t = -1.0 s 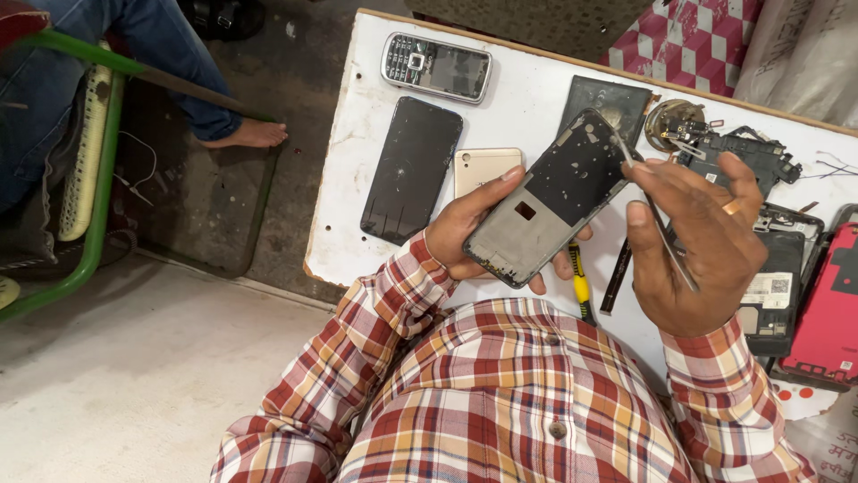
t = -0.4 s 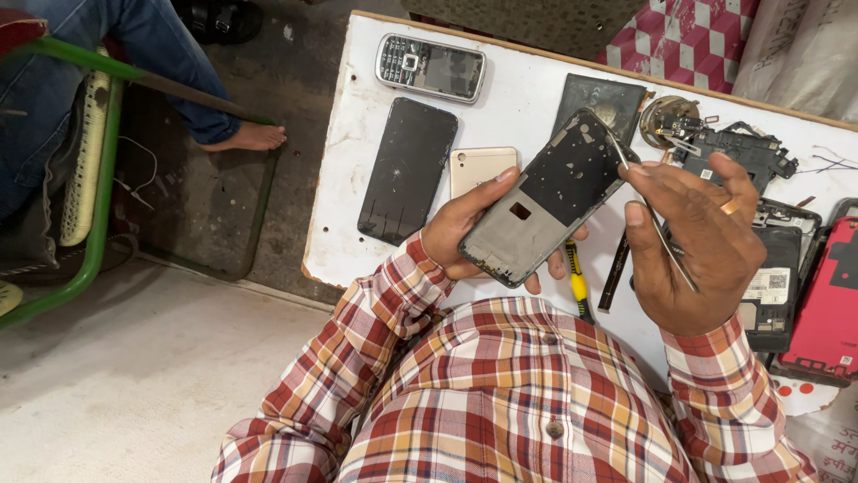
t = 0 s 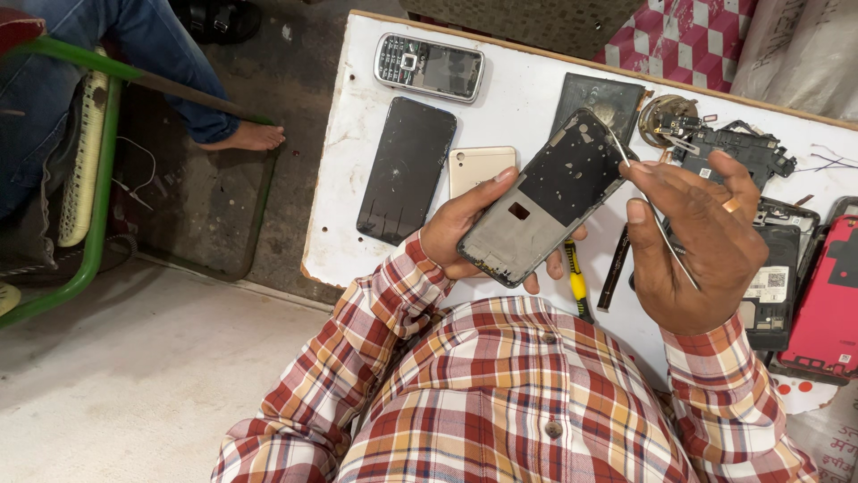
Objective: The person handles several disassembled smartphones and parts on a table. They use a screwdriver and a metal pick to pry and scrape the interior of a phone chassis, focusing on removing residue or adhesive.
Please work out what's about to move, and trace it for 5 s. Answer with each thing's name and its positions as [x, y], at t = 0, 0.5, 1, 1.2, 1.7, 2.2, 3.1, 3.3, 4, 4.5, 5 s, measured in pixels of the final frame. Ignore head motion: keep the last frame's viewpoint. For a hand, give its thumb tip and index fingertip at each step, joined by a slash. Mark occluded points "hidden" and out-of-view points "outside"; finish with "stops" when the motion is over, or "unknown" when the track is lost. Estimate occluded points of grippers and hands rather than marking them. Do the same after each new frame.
black and gray phone chassis: [543, 197] [544, 197] [553, 206] [549, 205] [550, 197] [547, 188] [547, 185] [551, 189] [547, 186] [556, 212] [554, 205]
thin metal pick: [653, 211] [653, 211] [661, 210] [662, 207] [594, 233] [544, 278] [515, 307] [526, 302] [524, 301] [684, 208] [681, 215]
left hand: [506, 167]/[577, 195] [506, 168]/[577, 195] [519, 180]/[576, 213] [517, 176]/[577, 208] [511, 167]/[564, 211] [499, 165]/[544, 198] [498, 162]/[543, 188] [501, 161]/[548, 190] [501, 159]/[545, 185] [525, 175]/[582, 219] [518, 176]/[581, 204]
right hand: [634, 198]/[637, 175] [634, 197]/[637, 175] [638, 190]/[637, 174] [640, 189]/[634, 170] [579, 217]/[577, 189] [519, 269]/[513, 246] [493, 307]/[485, 281] [504, 301]/[490, 272] [504, 301]/[491, 272] [653, 193]/[644, 178] [657, 204]/[653, 177]

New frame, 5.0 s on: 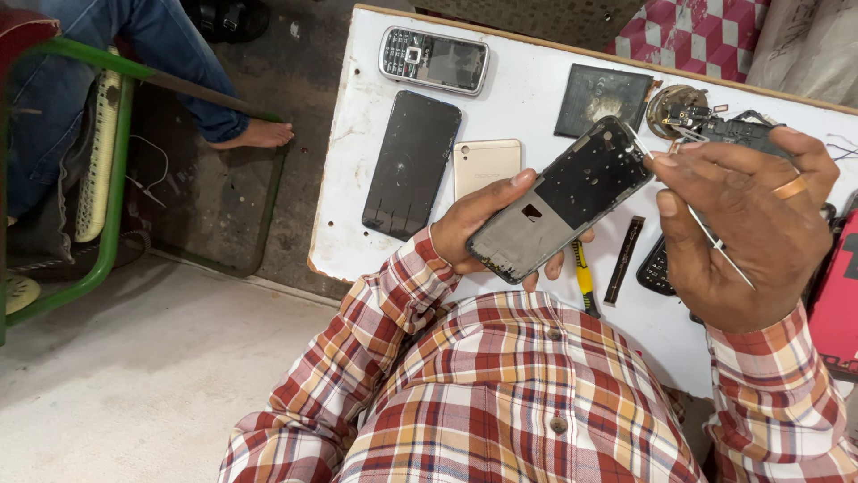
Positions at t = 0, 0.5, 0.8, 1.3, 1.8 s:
left hand: [522, 170]/[587, 198] [525, 173]/[588, 201] [524, 174]/[587, 200] [525, 173]/[586, 203] [529, 174]/[581, 214]

